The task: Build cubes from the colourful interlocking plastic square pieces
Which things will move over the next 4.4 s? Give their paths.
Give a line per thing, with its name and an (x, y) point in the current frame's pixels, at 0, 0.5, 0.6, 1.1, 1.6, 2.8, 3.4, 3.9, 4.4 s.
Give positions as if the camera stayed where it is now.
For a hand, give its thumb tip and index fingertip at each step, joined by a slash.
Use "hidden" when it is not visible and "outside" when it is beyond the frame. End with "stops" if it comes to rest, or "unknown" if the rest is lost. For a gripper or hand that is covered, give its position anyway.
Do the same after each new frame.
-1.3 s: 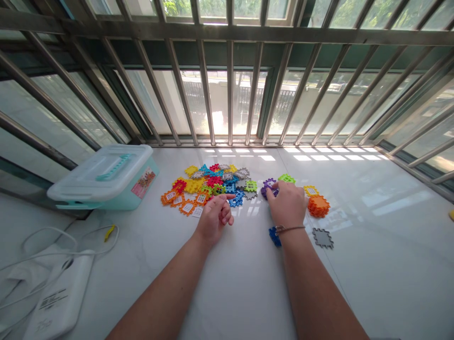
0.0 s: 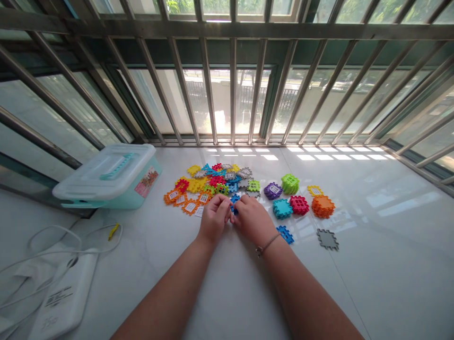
stack of blue square pieces: (284, 234) (284, 234) (279, 234) (263, 233) hidden hidden (258, 213) (255, 213) (254, 212)
left hand: (229, 199)/(230, 205) (240, 208)/(239, 213) (241, 208)/(241, 212) (245, 218)/(248, 218) (242, 215)/(244, 216) (239, 216)/(243, 214) (240, 216)/(243, 213) (240, 216)/(243, 215) (244, 216)/(248, 211)
right hand: (233, 215)/(236, 212) (236, 219)/(236, 213) (243, 226)/(245, 216) (267, 237)/(268, 230) (250, 203)/(251, 198) (235, 158)/(241, 155) (242, 167)/(241, 165) (257, 221)/(256, 220) (255, 221)/(256, 214)

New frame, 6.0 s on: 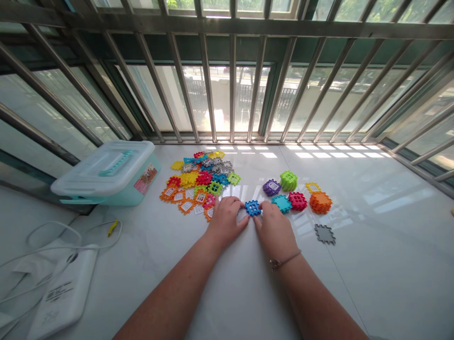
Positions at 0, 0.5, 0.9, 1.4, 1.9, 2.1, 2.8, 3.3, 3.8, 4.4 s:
stack of blue square pieces: (253, 208) (251, 201) (254, 192) stops
blue square piece: hidden (236, 210) (234, 209) (238, 208) (244, 199) (243, 199) (236, 202) (239, 202) (239, 201) (244, 194)
left hand: (246, 215)/(245, 209) (243, 211)/(239, 204) (240, 210)/(230, 204) (237, 210)/(236, 204) (233, 206)/(229, 194) (234, 202)/(236, 190) (233, 195)/(221, 187) (236, 196)/(225, 188) (237, 197)/(227, 189) (241, 200)/(237, 195)
right hand: (257, 217)/(258, 210) (250, 215)/(249, 212) (249, 210)/(248, 202) (240, 212)/(237, 203) (251, 203)/(248, 199) (250, 201)/(248, 198) (238, 213)/(236, 208) (238, 212)/(238, 207) (241, 210)/(242, 206) (247, 204)/(247, 201)

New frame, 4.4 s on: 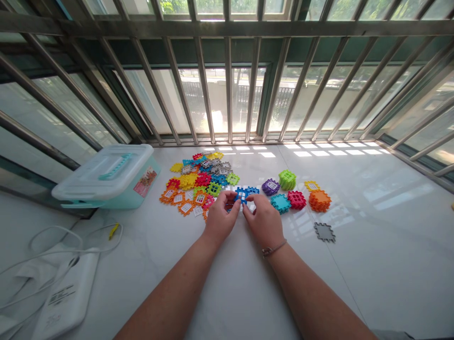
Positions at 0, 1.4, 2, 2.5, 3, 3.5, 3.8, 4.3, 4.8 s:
blue square piece: (242, 195) (252, 191) (252, 191) (247, 193) stops
blue square piece: hidden (231, 208) (231, 208) (231, 208) (231, 208) (231, 208) (230, 210) (240, 213) (245, 196)
left hand: (240, 201)/(236, 195) (238, 202)/(238, 198) (238, 203)/(239, 200) (238, 204)/(240, 200) (243, 211)/(244, 198) (236, 204)/(239, 194) (219, 193)/(226, 193) (232, 201)/(234, 198) (241, 199)/(236, 197)
right hand: (246, 204)/(246, 201) (254, 200)/(255, 198) (256, 201)/(254, 197) (253, 203)/(250, 200) (253, 204)/(254, 194) (251, 203)/(251, 193) (230, 221)/(231, 215) (235, 218)/(236, 209) (248, 198)/(252, 189)

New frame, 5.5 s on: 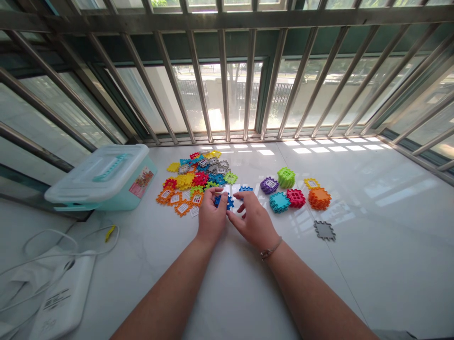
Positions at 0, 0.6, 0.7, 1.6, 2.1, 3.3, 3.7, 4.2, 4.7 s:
blue square piece: (226, 201) (236, 195) (237, 195) (241, 193) (241, 193) (246, 192) stops
left hand: (227, 192)/(222, 191) (232, 195)/(227, 189) (230, 194)/(227, 191) (235, 196)/(231, 195) (236, 196)/(231, 196) (239, 206)/(241, 199) (239, 207)/(243, 199) (239, 208)/(243, 199) (237, 204)/(241, 200)
right hand: (231, 212)/(232, 199) (240, 204)/(240, 196) (240, 205)/(239, 197) (242, 202)/(242, 197) (242, 202)/(240, 202) (248, 202)/(248, 200) (248, 202)/(247, 200) (246, 203)/(243, 197) (243, 204)/(241, 203)

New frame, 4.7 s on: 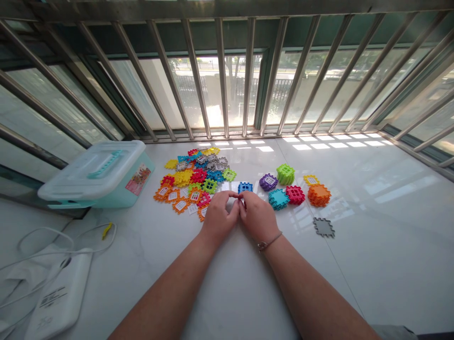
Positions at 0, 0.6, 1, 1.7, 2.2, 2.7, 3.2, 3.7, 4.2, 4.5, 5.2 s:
bunch of orange square pieces: (171, 195) (171, 195) (171, 195) (180, 193) (187, 194) (186, 189) (218, 193) (213, 192) (218, 188) (220, 190) (209, 190)
orange square frame piece: hidden hidden hidden hidden hidden hidden (230, 205) (228, 205) (234, 200) (236, 200) (234, 220)
left hand: (235, 202)/(239, 197) (229, 199)/(231, 197) (227, 199)/(230, 196) (194, 190)/(180, 190) (194, 187)/(187, 187) (192, 183)/(186, 181) (225, 192)/(218, 188) (221, 189)/(213, 186) (225, 191)/(227, 193) (231, 196)/(231, 198) (217, 189)/(218, 191)
right hand: (241, 201)/(240, 200) (233, 209)/(236, 212) (231, 209)/(236, 213) (229, 210)/(235, 214) (229, 211)/(235, 215) (229, 211)/(235, 215) (225, 209)/(233, 213) (232, 200)/(237, 208) (234, 199)/(237, 197) (239, 194)/(243, 188) (236, 202)/(236, 204)

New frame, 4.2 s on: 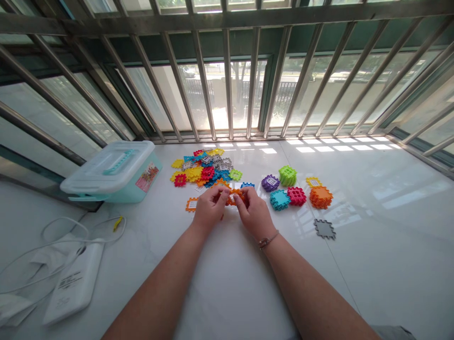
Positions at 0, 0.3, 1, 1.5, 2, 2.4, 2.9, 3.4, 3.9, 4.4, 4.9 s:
bunch of orange square pieces: (221, 186) (223, 188) (212, 188) (219, 187) (221, 187) (217, 186) (223, 191) (224, 194) (229, 200) (226, 192) (225, 188)
orange square frame piece: (235, 196) (237, 196) (234, 215) stops
orange square frame piece: hidden hidden (222, 190) (232, 190) (238, 197) (234, 208) (235, 214) stops
left hand: (228, 190)/(229, 192) (233, 194)/(233, 196) (220, 187)/(221, 190) (227, 191)/(227, 193) (231, 194)/(231, 196) (226, 190)/(226, 191) (233, 195)/(233, 199) (237, 198)/(233, 196) (229, 193)/(234, 199) (231, 194)/(230, 192) (229, 191)/(232, 191)
right hand: (236, 197)/(239, 196) (241, 193)/(245, 188) (238, 201)/(238, 203) (236, 196)/(238, 191) (243, 194)/(243, 187) (237, 198)/(234, 197) (237, 197)/(239, 196) (237, 196)/(234, 195) (230, 203)/(231, 198) (231, 204)/(230, 201) (236, 196)/(239, 199)

